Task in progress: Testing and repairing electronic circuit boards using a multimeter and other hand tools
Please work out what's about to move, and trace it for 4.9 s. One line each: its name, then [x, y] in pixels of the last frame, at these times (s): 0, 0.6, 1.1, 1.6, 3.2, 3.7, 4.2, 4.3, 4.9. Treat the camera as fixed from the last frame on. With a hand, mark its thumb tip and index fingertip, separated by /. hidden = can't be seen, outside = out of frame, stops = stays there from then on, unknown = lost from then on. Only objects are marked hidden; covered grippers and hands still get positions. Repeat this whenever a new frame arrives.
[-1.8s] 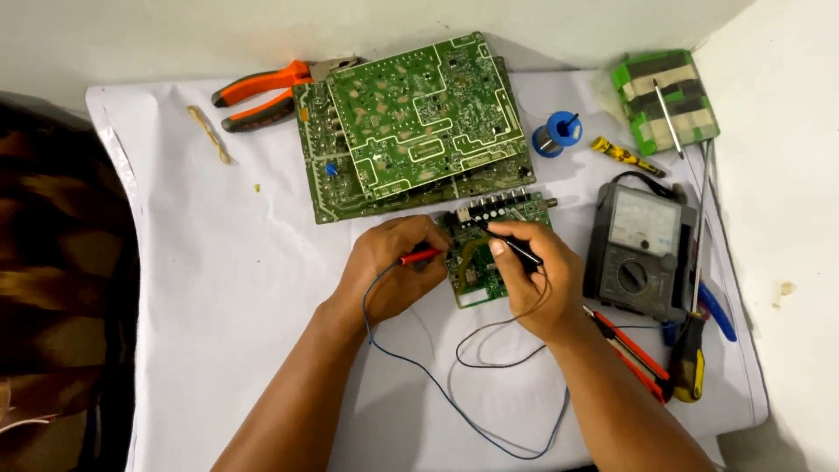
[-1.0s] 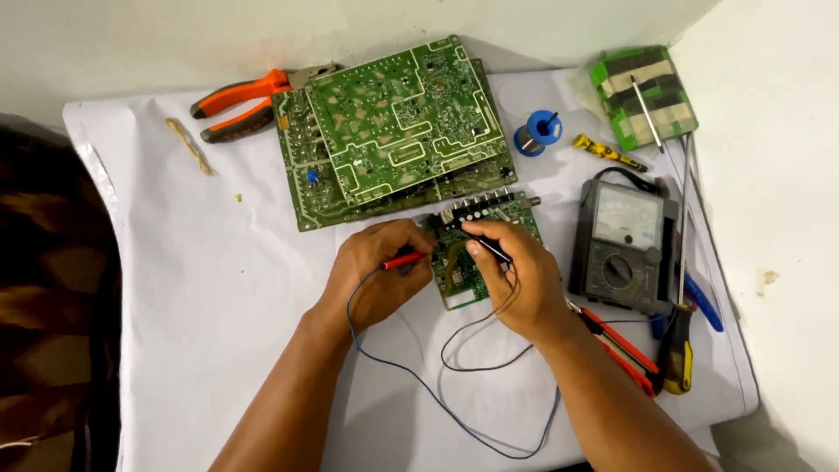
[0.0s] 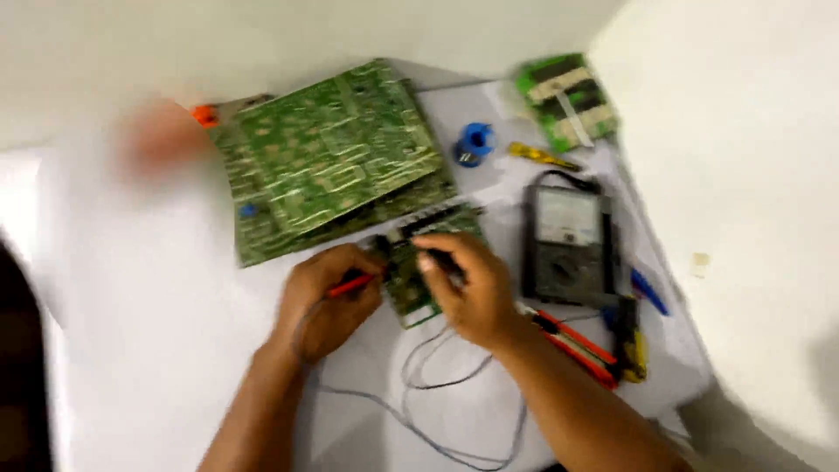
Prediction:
red multimeter probe: [349, 286] [352, 286] [351, 286] [352, 289] hidden [375, 278] [366, 281] stops
left hand: [383, 284]/[378, 268] [382, 283]/[376, 271] [380, 284]/[376, 272] [380, 284]/[376, 272] [372, 251]/[378, 249] [402, 292]/[395, 272] [390, 278]/[385, 265] stops

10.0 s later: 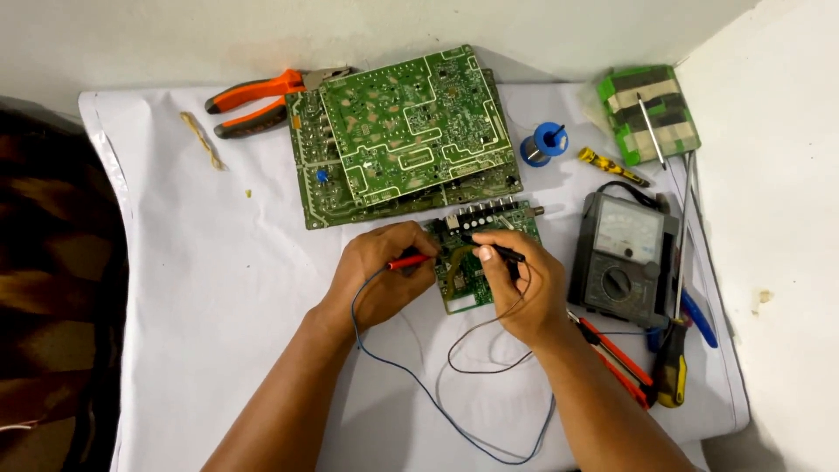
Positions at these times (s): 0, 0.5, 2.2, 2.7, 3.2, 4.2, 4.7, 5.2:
red multimeter probe: [409, 261] [408, 262] [410, 243] [407, 240] [405, 236] hidden hidden hidden
black multimeter probe: [506, 253] [502, 260] [474, 234] [478, 229] [480, 224] hidden hidden hidden
right hand: [483, 245]/[473, 240] [476, 253]/[471, 247] [479, 262]/[469, 242] unknown

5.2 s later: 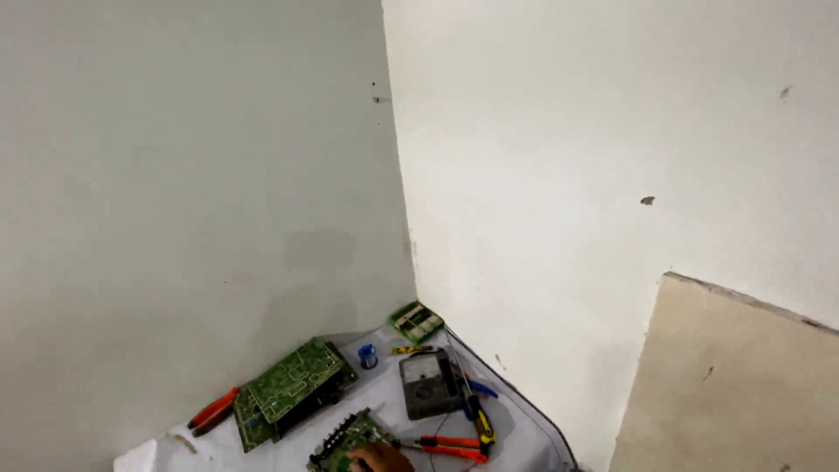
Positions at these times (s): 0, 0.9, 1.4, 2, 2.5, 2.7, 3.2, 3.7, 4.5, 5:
black multimeter probe: hidden [377, 455] [372, 468] [368, 467] [364, 469] [367, 468] [374, 464] [378, 456] [372, 470] [371, 469]
left hand: [298, 432]/[295, 417] outside outside outside outside outside outside outside outside outside

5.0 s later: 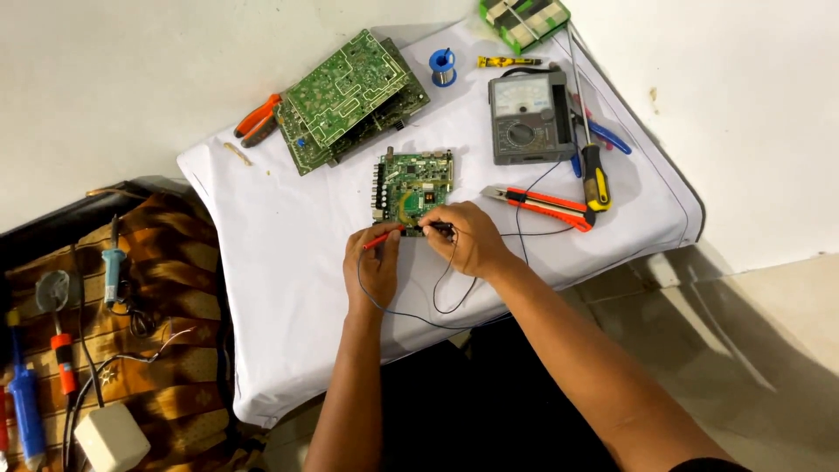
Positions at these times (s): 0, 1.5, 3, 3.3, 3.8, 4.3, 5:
right hand: [424, 228]/[424, 225] [426, 226]/[425, 222] [391, 218]/[385, 214] [430, 240]/[427, 231] [425, 229]/[422, 223] [419, 237]/[418, 232] [421, 233]/[419, 230]

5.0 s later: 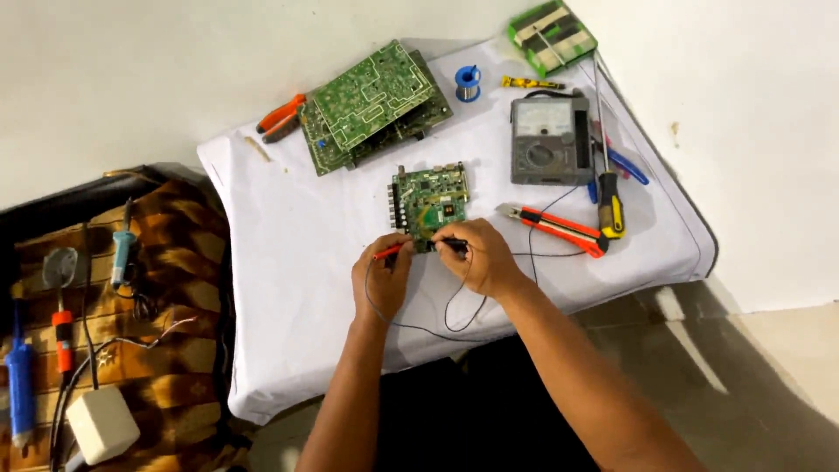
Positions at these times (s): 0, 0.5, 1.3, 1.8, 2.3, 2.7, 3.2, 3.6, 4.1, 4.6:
small green circuit board with connectors: [431, 206] [431, 206] [431, 206] [431, 206] [431, 206] [431, 206] [431, 206] [431, 206] [432, 209] [421, 224]
red multimeter probe: [388, 252] [390, 252] [391, 250] [376, 248] [382, 248] [392, 249] [406, 251] [407, 258] [401, 254] [394, 254]
black multimeter probe: [452, 243] [455, 241] [452, 240] [456, 240] [455, 244] [454, 245] [453, 236] [455, 236] [474, 216] [466, 228]
right hand: [438, 244]/[437, 240] [438, 240]/[435, 238] [437, 241]/[434, 239] [439, 245]/[438, 240] [439, 245]/[437, 241] [439, 245]/[437, 244] [443, 236]/[436, 227] [443, 234]/[436, 223] [465, 216]/[462, 205] [451, 229]/[452, 221]

